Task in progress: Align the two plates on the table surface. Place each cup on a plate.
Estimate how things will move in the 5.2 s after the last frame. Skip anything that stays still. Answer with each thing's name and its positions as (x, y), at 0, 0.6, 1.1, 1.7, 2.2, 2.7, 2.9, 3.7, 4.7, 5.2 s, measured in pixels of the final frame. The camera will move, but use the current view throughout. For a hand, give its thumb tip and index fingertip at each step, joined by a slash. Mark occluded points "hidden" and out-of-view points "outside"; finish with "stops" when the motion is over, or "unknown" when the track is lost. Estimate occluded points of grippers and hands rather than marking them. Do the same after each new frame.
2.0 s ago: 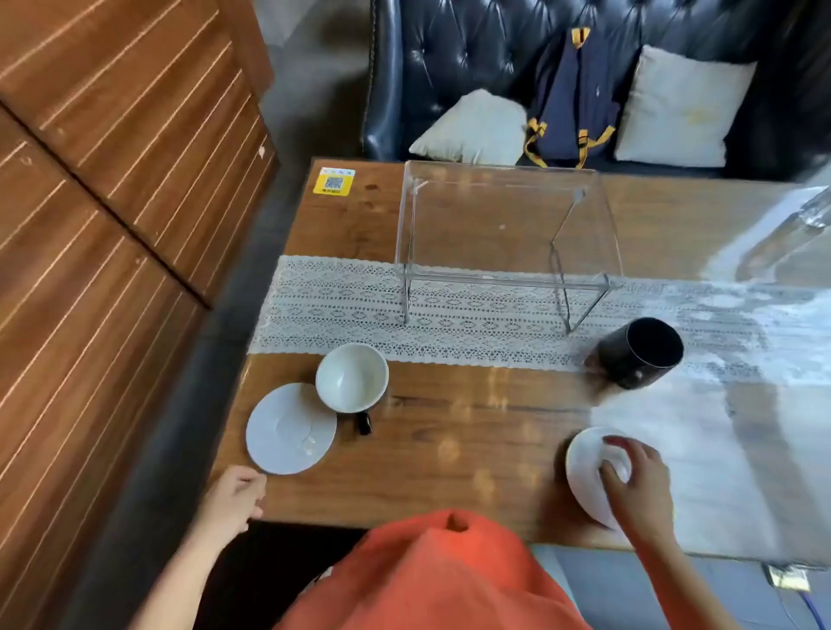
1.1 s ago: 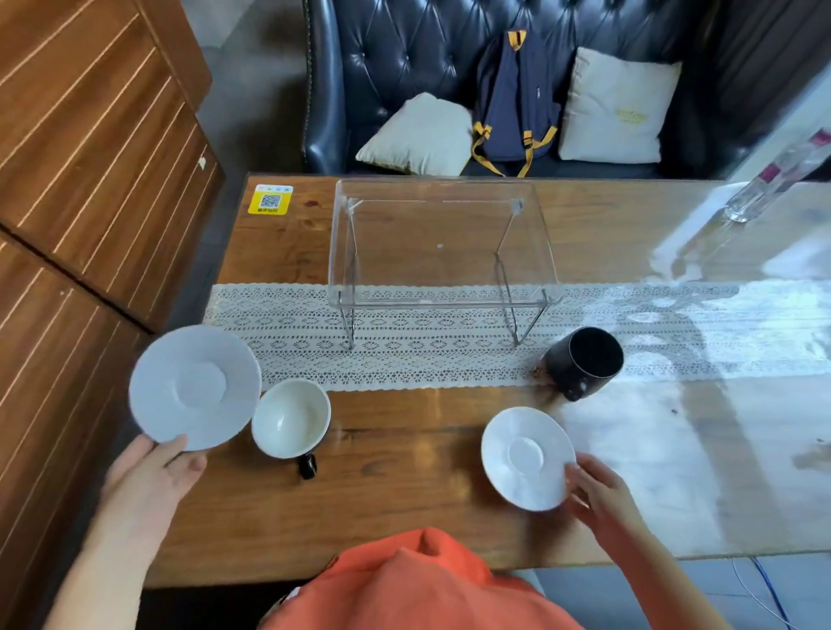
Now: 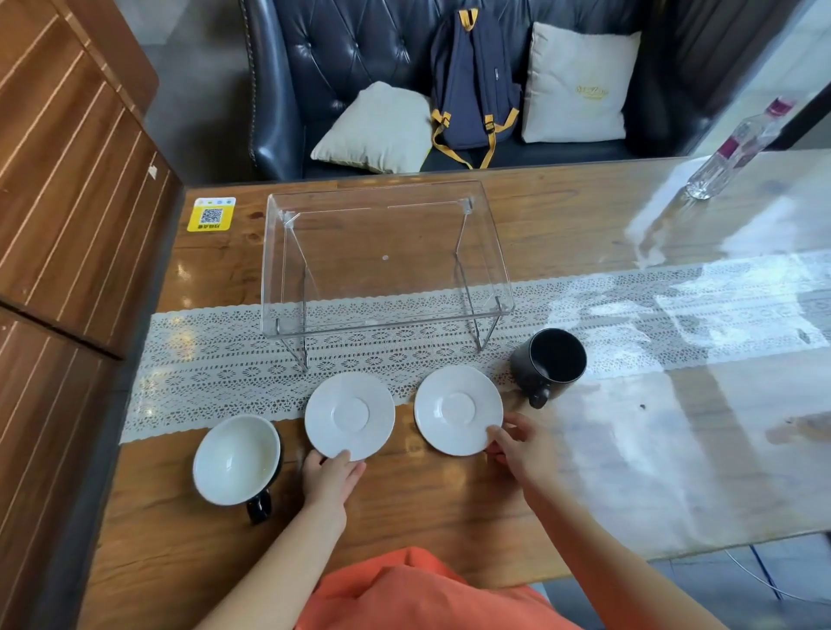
wide cup with white interior: (238, 462) (238, 462) (238, 462) (238, 462) (238, 462) (240, 458) (241, 456) (351, 409) stops
black mug: (549, 362) (549, 362) (549, 362) (549, 362) (549, 362) (541, 360) (541, 361) (467, 394) (457, 396) (457, 396)
left hand: (348, 454)/(342, 438) (349, 447)/(347, 435) (332, 449)/(339, 447) (334, 445)/(340, 460) (329, 452)/(325, 442) (279, 486)/(254, 405) (274, 491)/(256, 404) (367, 446)/(372, 359) stops
right hand: (488, 431)/(488, 424) (482, 431)/(493, 430) (485, 425)/(492, 428) (499, 414)/(499, 427) (529, 391)/(539, 332) (533, 384)/(542, 327) (534, 385)/(543, 330) (465, 427)/(471, 356) (446, 433)/(451, 363) (447, 433)/(451, 362)

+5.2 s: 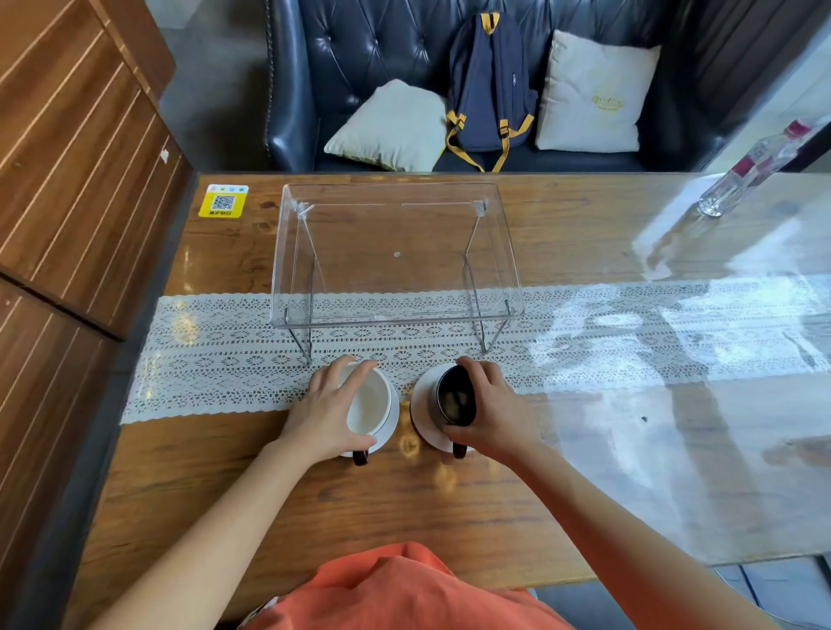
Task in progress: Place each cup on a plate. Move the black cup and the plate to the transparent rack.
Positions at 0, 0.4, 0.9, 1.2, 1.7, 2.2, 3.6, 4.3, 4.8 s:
white saucer: (366, 417) (366, 417) (366, 417) (366, 417) (366, 417) (366, 417) (366, 417) (366, 417) (352, 440)
white saucer: (449, 408) (449, 408) (455, 409) (457, 408) (463, 403) (462, 266) (464, 240) stops
black mug: (461, 397) (464, 398) (464, 397) (466, 396) (475, 390) (472, 247) (466, 223) stops
left hand: (372, 438)/(374, 358) (400, 425)/(378, 345) (444, 406)/(423, 394) (449, 403)/(432, 381) (453, 404)/(449, 361) (451, 242)/(436, 210) (456, 207)/(424, 204) (320, 419)/(318, 423) (326, 426)/(318, 392)
right hand: (449, 433)/(456, 363) (462, 401)/(484, 353) (492, 397)/(489, 391) (493, 394)/(489, 387) (505, 400)/(506, 386) (501, 240)/(487, 229) (495, 196)/(501, 225) (408, 390)/(413, 383) (383, 409)/(382, 401)

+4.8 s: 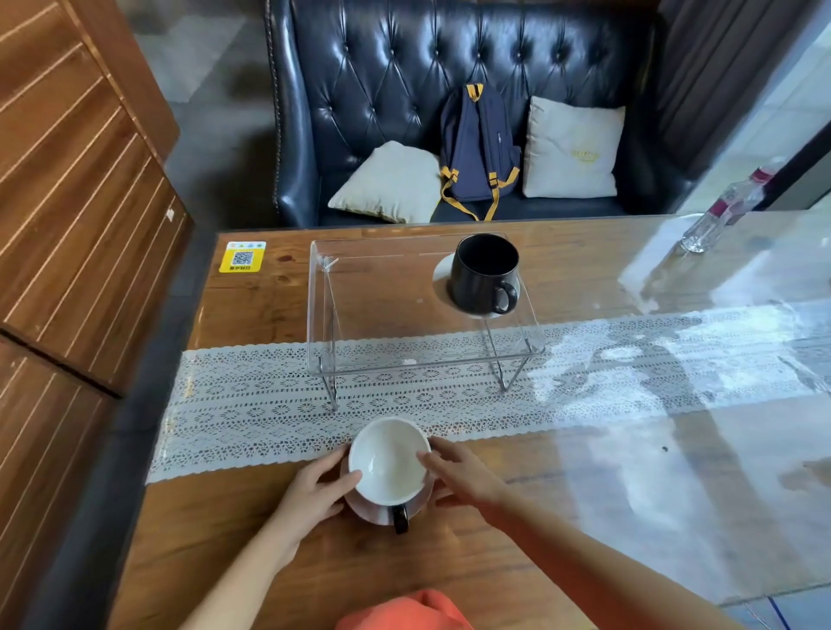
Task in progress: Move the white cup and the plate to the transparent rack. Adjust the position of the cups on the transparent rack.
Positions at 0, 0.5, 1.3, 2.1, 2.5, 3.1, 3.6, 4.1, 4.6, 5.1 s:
white saucer: (388, 486) (397, 343) (373, 315) (371, 316) (359, 298) (357, 281) (359, 283) (357, 284) (362, 280) (362, 280)
wide cup with white interior: (390, 462) (394, 313) (371, 291) (370, 291) (357, 273) (354, 259) stops
left hand: (364, 472)/(350, 439) (350, 318)/(353, 295) (351, 275)/(344, 276) (333, 321)/(317, 294) (326, 312)/(321, 297) (320, 308)/(298, 282) (355, 304)/(335, 290) (355, 304)/(331, 287) (407, 322)/(405, 291) (477, 314)/(433, 267)
right hand: (418, 452)/(413, 444) (435, 295)/(426, 298) (403, 279)/(400, 289) (380, 342)/(405, 287) (369, 322)/(393, 276) (367, 304)/(399, 228) (362, 302)/(349, 213) (362, 302)/(353, 215) (541, 240)/(533, 211) (494, 325)/(507, 279)

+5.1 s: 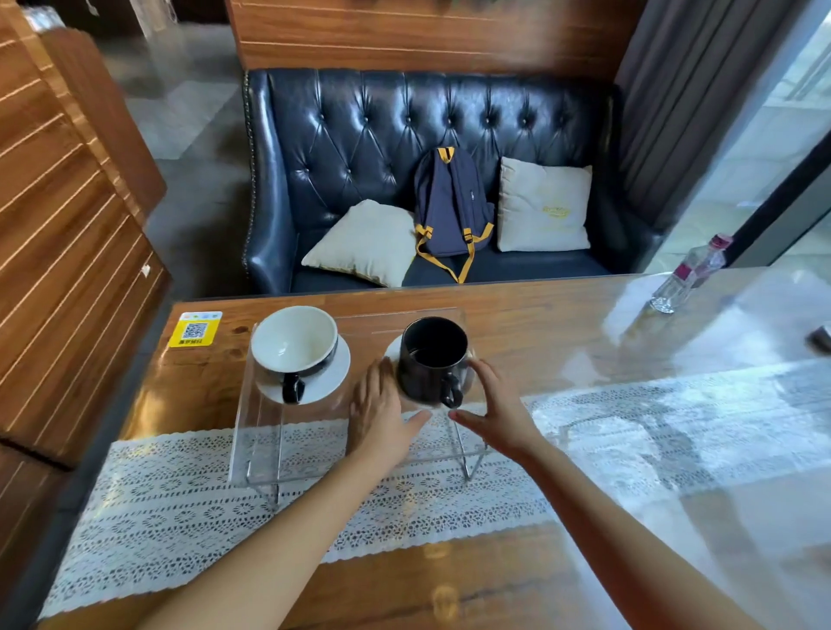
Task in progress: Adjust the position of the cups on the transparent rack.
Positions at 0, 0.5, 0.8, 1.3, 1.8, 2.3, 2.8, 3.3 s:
white saucer: (428, 370) (430, 363) (429, 358) stops
black mug: (434, 359) (427, 348) (425, 343) stops
left hand: (429, 402)/(382, 350) (437, 392)/(391, 338) (436, 388)/(394, 337) (439, 386)/(392, 333) stops
right hand: (448, 414)/(463, 361) (438, 394)/(454, 344) (439, 383)/(459, 320) (430, 374)/(442, 310) stops

